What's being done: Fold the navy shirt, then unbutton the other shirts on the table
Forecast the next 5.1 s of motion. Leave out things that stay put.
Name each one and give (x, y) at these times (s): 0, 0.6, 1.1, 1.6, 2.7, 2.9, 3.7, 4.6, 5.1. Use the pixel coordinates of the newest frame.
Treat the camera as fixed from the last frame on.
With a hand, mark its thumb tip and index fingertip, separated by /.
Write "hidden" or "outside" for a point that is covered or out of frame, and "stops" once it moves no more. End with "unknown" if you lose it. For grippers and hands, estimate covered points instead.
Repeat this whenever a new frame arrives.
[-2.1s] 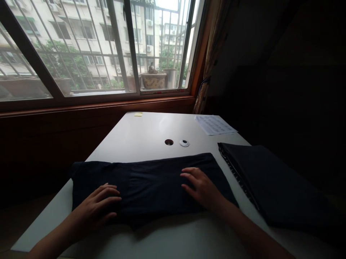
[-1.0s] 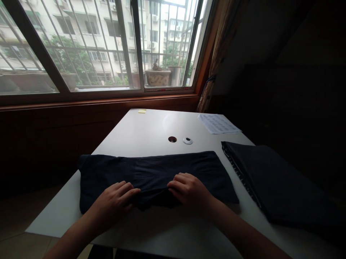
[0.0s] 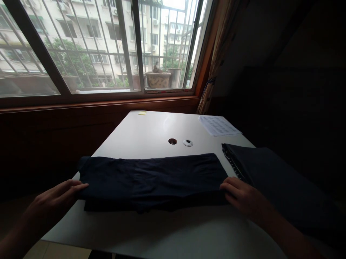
left hand: (76, 195)/(88, 187) (80, 165)/(84, 158) (73, 210)/(86, 202) (77, 208)/(89, 199) (112, 166)/(112, 155) (110, 166)/(109, 154) (136, 178)/(137, 164) (149, 171)/(147, 158) (140, 171)/(140, 159)
right hand: (227, 190)/(220, 190) (231, 151)/(226, 147) (231, 194)/(225, 191) (229, 196)/(227, 198) (149, 214)/(149, 211) (157, 215)/(147, 207) (214, 205)/(216, 208) (189, 168)/(188, 156) (202, 159)/(202, 150)

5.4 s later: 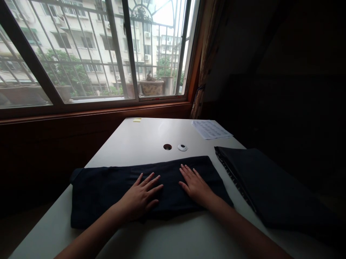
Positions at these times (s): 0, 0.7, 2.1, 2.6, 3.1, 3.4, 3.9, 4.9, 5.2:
left hand: (157, 201)/(164, 186) (165, 210)/(172, 191) (160, 170)/(165, 165) (158, 169)/(164, 165) (162, 171)/(165, 161) (160, 172)/(167, 163) (160, 169)/(163, 165) (156, 157)/(157, 159) (160, 164)/(161, 166)
right hand: (180, 182)/(179, 168) (195, 170)/(197, 161) unknown

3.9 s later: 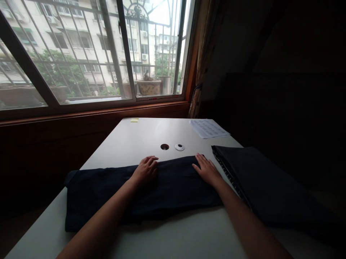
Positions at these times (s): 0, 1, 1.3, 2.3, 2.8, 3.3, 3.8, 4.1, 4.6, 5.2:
left hand: (156, 169)/(159, 165) (153, 157)/(153, 159) (157, 164)/(158, 166) (158, 162)/(158, 167) (162, 167)/(164, 170) (162, 162)/(161, 157) (161, 165)/(164, 158) (161, 165)/(164, 157) (158, 161)/(162, 155) (162, 166)/(163, 156)

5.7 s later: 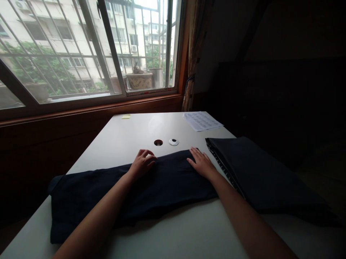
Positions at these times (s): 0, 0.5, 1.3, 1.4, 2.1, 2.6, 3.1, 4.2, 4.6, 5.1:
left hand: (154, 162)/(157, 159) (153, 167)/(156, 167) (152, 167)/(155, 167) (152, 165)/(153, 165) (154, 163)/(154, 165) (152, 161)/(151, 153) (155, 166)/(160, 156) (74, 182)/(79, 170) (51, 180)/(52, 174) (61, 178)/(57, 172)

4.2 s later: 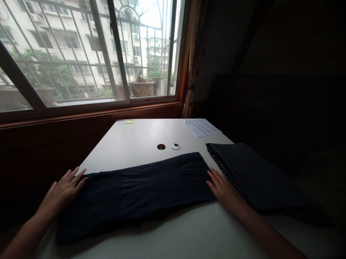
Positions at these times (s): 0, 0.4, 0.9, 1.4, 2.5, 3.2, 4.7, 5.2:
navy shirt: (142, 194) (143, 193) (143, 194) (152, 192) (131, 200) (130, 197) (138, 196) (141, 200)
left hand: (81, 182)/(86, 171) (60, 179)/(61, 174) (70, 178)/(65, 172) (85, 179)/(83, 173) (89, 180)/(88, 175) (89, 181)/(87, 175) (148, 236)/(160, 216) (134, 194)/(143, 185)
right hand: (208, 182)/(207, 172) (211, 181)/(214, 175) (209, 178)/(210, 177) (228, 157)/(234, 154) (167, 213)/(159, 203) (117, 230)/(122, 222) (198, 170)/(197, 170) (200, 172)/(198, 172)

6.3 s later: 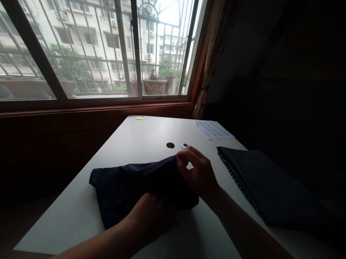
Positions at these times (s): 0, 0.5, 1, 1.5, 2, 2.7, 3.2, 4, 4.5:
navy shirt: (143, 187) (145, 186) (144, 187) (145, 186) (155, 181) (163, 182) (150, 183) stops
left hand: (178, 222)/(175, 206) (135, 159)/(138, 158) (134, 156)/(136, 147) (134, 154)/(135, 151) (156, 133)/(157, 134) (160, 133)/(161, 134) (145, 160)/(147, 158) (152, 190)/(154, 183) (143, 155)/(148, 152)
right hand: (179, 158)/(177, 161) (167, 148)/(166, 151) (160, 150)/(159, 154) (162, 148)/(161, 151) (196, 147)/(196, 149) (199, 148)/(200, 150) (173, 139)/(172, 143) stops

